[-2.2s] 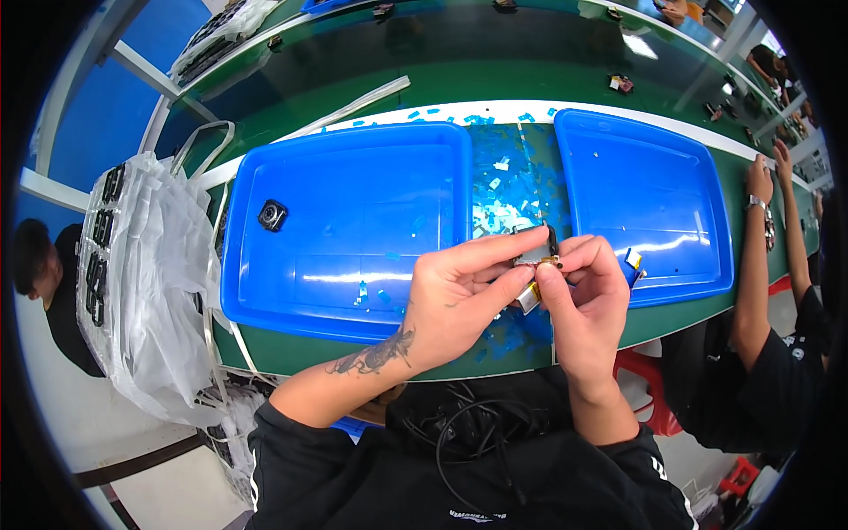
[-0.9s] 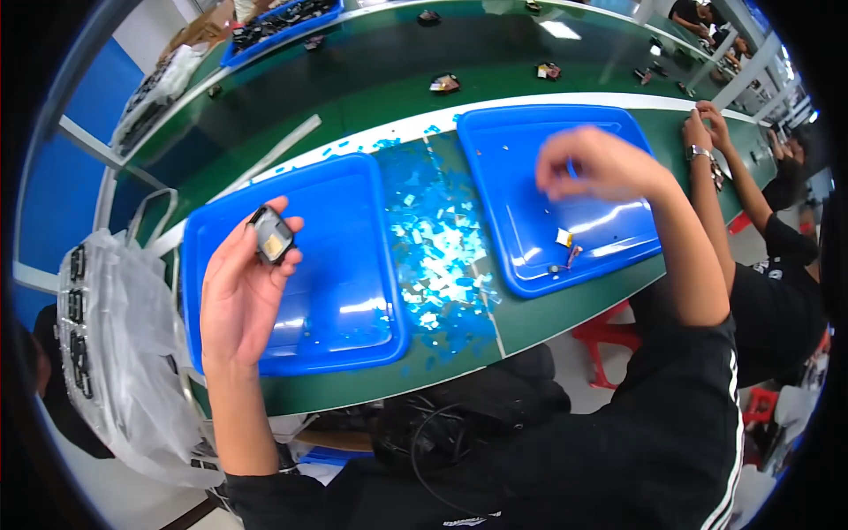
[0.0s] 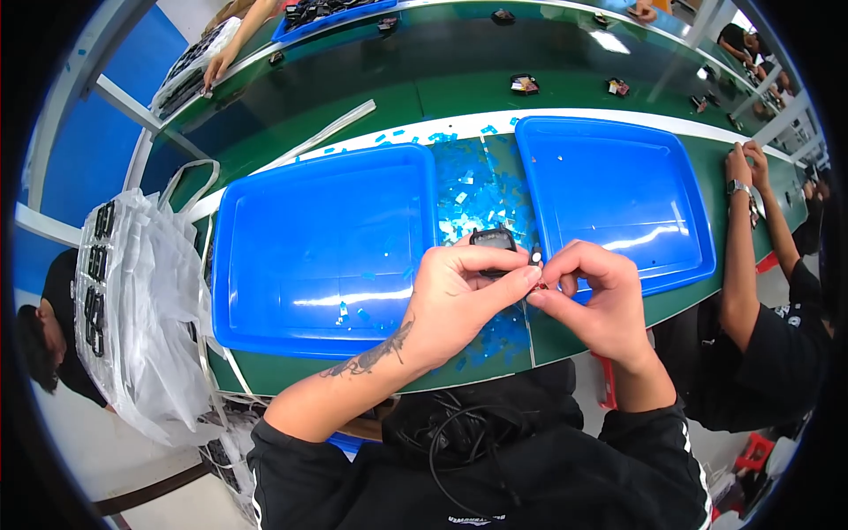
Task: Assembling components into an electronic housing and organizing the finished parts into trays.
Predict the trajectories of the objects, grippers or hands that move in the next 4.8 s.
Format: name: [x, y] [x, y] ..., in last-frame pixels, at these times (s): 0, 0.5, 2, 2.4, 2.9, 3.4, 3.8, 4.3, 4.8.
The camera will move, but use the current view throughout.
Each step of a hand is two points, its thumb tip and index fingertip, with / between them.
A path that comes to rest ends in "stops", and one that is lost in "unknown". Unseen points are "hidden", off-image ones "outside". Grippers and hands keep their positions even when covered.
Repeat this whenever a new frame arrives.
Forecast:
small black plastic housing: [493, 245] [482, 254] [478, 274] [477, 244] [517, 253] [517, 252] [521, 257] [518, 243] [518, 276]
small red circuit board with battery: [539, 274] [536, 280] [499, 281] [511, 288] [523, 276] [519, 277] [520, 280] [522, 292] [529, 310]
left hand: [530, 274]/[533, 264] [509, 284]/[513, 270] [476, 286]/[480, 233] [457, 251]/[456, 216] [504, 285]/[514, 237] [504, 286]/[513, 237] [502, 286]/[516, 239] [499, 277]/[515, 228] [509, 308]/[519, 287]
right hand: [533, 300]/[542, 282] [534, 267]/[537, 276] [512, 299]/[503, 287] [513, 279]/[505, 263] [523, 278]/[531, 268] [524, 277]/[527, 267] [524, 276]/[544, 276] [537, 292]/[537, 276] [541, 298]/[542, 298]

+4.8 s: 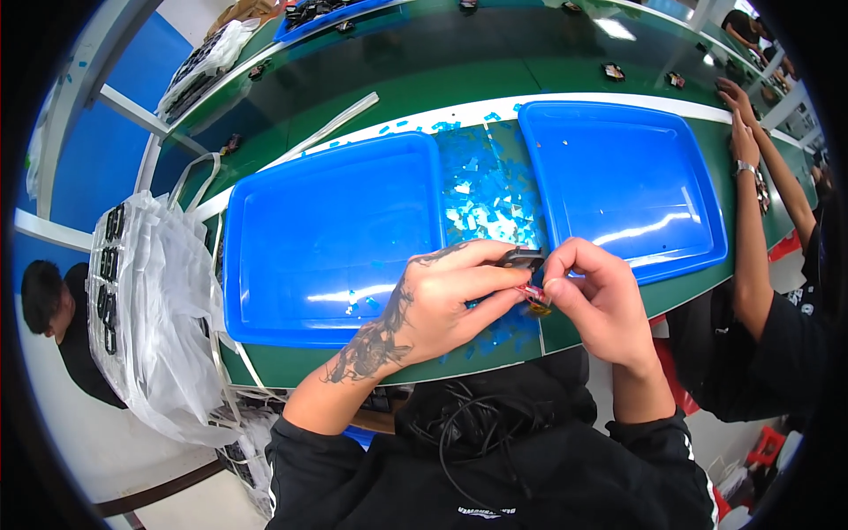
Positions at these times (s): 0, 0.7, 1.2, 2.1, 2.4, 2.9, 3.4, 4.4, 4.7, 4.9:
small black plastic housing: [522, 261] [525, 241] [524, 248] [492, 66] [479, 62] [546, 42] stops
small red circuit board with battery: [535, 295] [529, 270] [530, 265] hidden hidden hidden hidden hidden hidden hidden
left hand: [514, 294]/[523, 272] [513, 277]/[528, 238] [516, 266]/[508, 210] unknown
right hand: [547, 283]/[548, 284] [534, 272]/[555, 250] [528, 268]/[545, 225] [487, 62]/[493, 47] [490, 78]/[491, 62] unknown

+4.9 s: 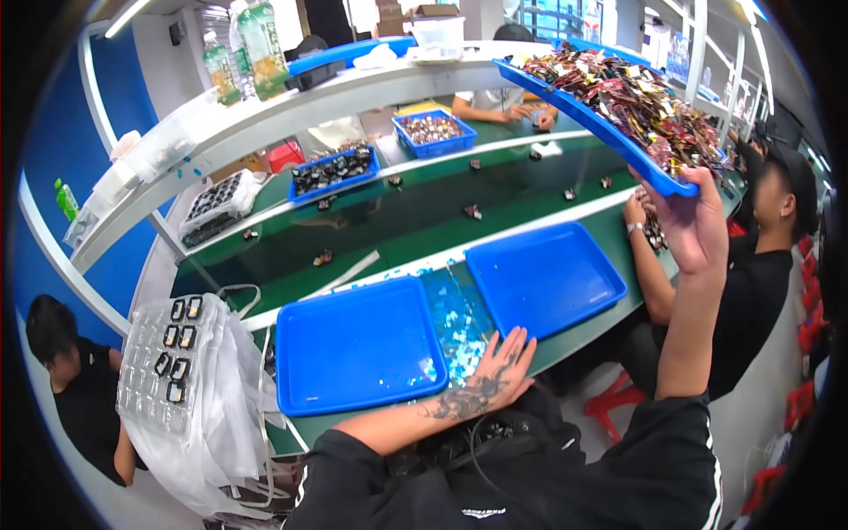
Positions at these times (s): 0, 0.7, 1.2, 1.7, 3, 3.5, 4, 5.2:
blue tray heaped with circuit boards: [616, 113] [561, 293] [557, 276] [553, 275] [504, 276] stops
handful of three black housings: [174, 375] [174, 375] [174, 375] [174, 375] [174, 375] [184, 364] [312, 326] [331, 329]
handful of four black housings: [183, 322] [183, 322] [183, 322] [183, 322] [183, 322] [183, 322] [183, 322] [204, 310]
left hand: [530, 381]/[532, 341] [460, 261]/[476, 271] [484, 308]/[475, 294] [501, 332]/[492, 306] [184, 364]/[154, 344] [200, 354]/[191, 367] [330, 317]/[317, 326] [218, 303]/[207, 305]
right hand: [686, 165]/[679, 174] [631, 333]/[612, 303] [624, 282]/[608, 271] [620, 247]/[609, 262] [605, 257]/[607, 253] [588, 261]/[590, 259] [605, 273]/[611, 268] [602, 276]/[606, 274]

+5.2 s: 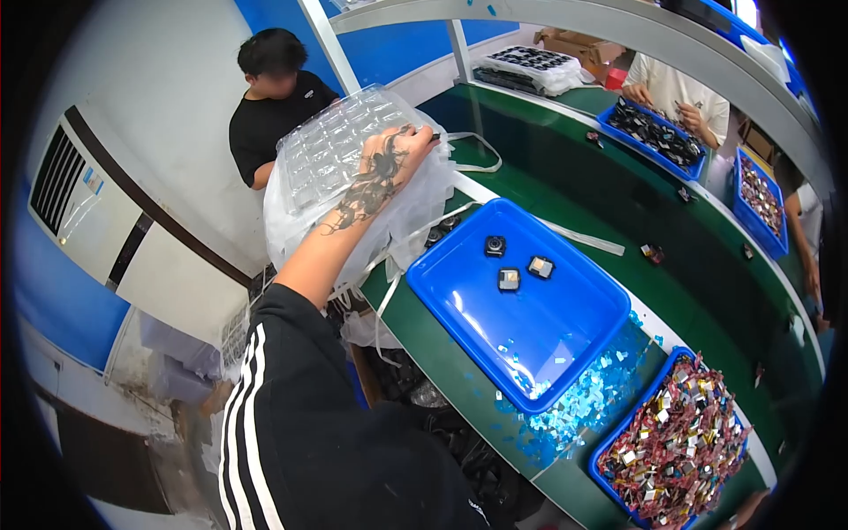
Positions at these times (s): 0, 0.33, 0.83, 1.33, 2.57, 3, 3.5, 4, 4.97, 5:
handful of four black housings: [419, 138] [537, 271] [532, 295] stops
clear plastic compartment tray: [351, 143] [351, 143] [353, 141] [356, 141] [369, 368] [390, 366] stops
white foam sheet: hidden [363, 177] [363, 177] [363, 177] [363, 177] [363, 177] [304, 159] [269, 325] [301, 388] [301, 388]
clear plastic compartment tray: hidden hidden hidden hidden hidden hidden [289, 183] [289, 183] [269, 175] [277, 170]
batch of black housings: hidden hidden hidden hidden hidden hidden [269, 194] [269, 194] [250, 181] [259, 176]
left hand: [438, 142]/[427, 137] [546, 281]/[543, 269] [299, 171]/[282, 168] [309, 165]/[306, 179] [336, 378]/[334, 377] [340, 332]/[323, 337] [302, 194]/[294, 190] [269, 376]/[272, 372] [300, 195]/[304, 216] [312, 189]/[315, 212]
right hand: [677, 525]/[682, 525] [677, 526]/[683, 526] [680, 520]/[687, 521] outside [631, 515]/[647, 506] [618, 516]/[634, 508] [619, 498]/[630, 489] [607, 496]/[617, 490] [457, 131]/[466, 134] [462, 120]/[472, 125]

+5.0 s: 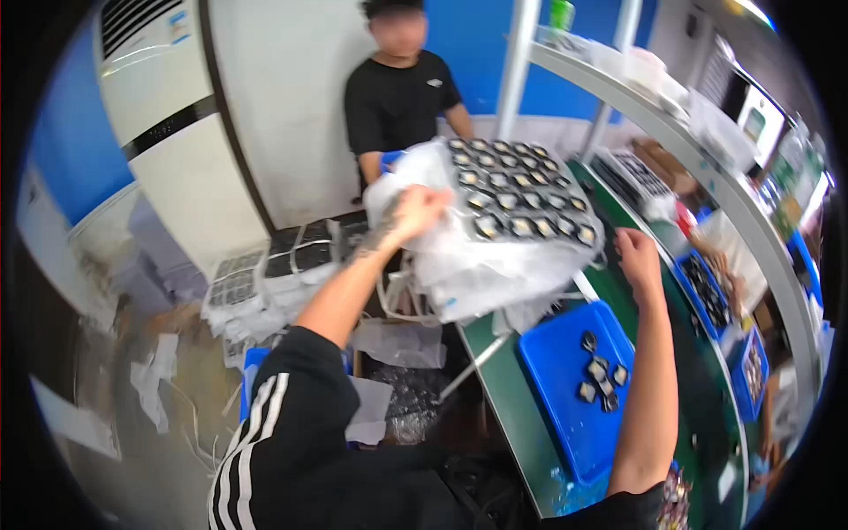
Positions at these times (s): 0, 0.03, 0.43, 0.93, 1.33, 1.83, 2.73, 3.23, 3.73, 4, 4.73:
clear plastic compartment tray: [519, 192] [521, 190] [520, 188] [543, 192] [553, 192] [548, 196] [541, 192] [532, 188] [531, 178] [538, 174] [548, 185]
batch of black housings: [519, 192] [521, 190] [520, 188] [545, 190] [554, 190] [551, 194] [542, 189] [532, 185] [528, 178] [535, 175] [546, 184]
left hand: [443, 195]/[428, 215] [458, 197]/[440, 217] [466, 186]/[444, 198] [458, 187]/[446, 185] [455, 176]/[443, 182] [468, 183]/[453, 201] [473, 168]/[475, 179] [479, 172]/[480, 175] [477, 158]/[484, 169] [477, 157]/[504, 176] [512, 163]/[489, 172]
right hand: [619, 238]/[615, 240] [620, 228]/[617, 232] [594, 214]/[594, 224] [590, 219]/[594, 224] [593, 232]/[592, 239] [615, 219]/[618, 225] [606, 230]/[606, 235] [594, 207]/[591, 228] [598, 188]/[598, 206] [609, 187]/[605, 199] [613, 197]/[611, 203]

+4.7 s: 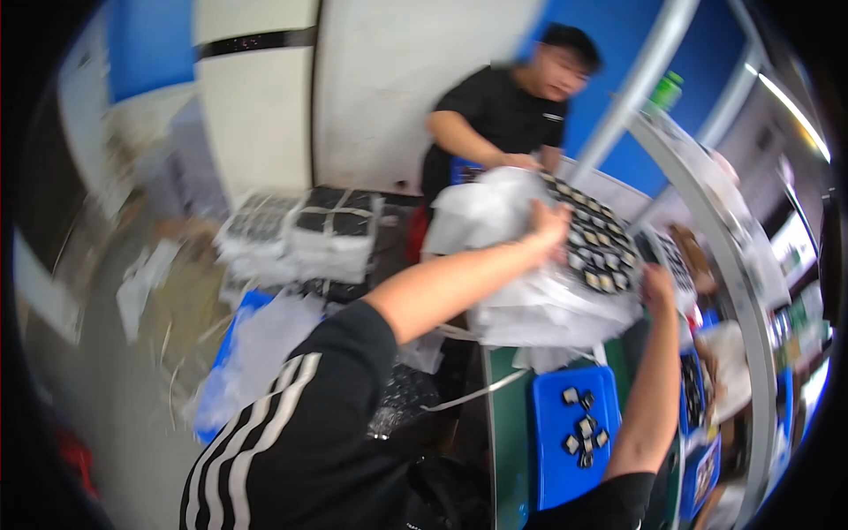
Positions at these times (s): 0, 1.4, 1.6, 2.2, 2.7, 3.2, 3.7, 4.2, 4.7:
clear plastic compartment tray: [592, 238] [593, 330] [615, 345] [589, 332] [429, 425] [382, 412] [402, 396] stops
batch of black housings: [592, 238] [584, 427] [583, 457] stops
white foam sheet: [510, 232] [510, 232] [510, 232] [510, 232] [530, 321] [459, 393] [290, 378] [286, 378] [378, 414]
left hand: [566, 208]/[540, 207] [556, 397]/[556, 387] [568, 405]/[573, 394] [534, 386]/[531, 373] [379, 390]/[380, 383] [387, 348]/[385, 342] [267, 348]/[260, 346] [253, 360]/[231, 356] [468, 280]/[480, 265]
right hand: [643, 267]/[639, 272] [622, 371]/[618, 370] [632, 375]/[629, 369] [641, 367]/[640, 358] [668, 375]/[637, 368] [457, 459]/[462, 451] [393, 431]/[392, 418] [521, 362]/[552, 332] [523, 352]/[545, 331]

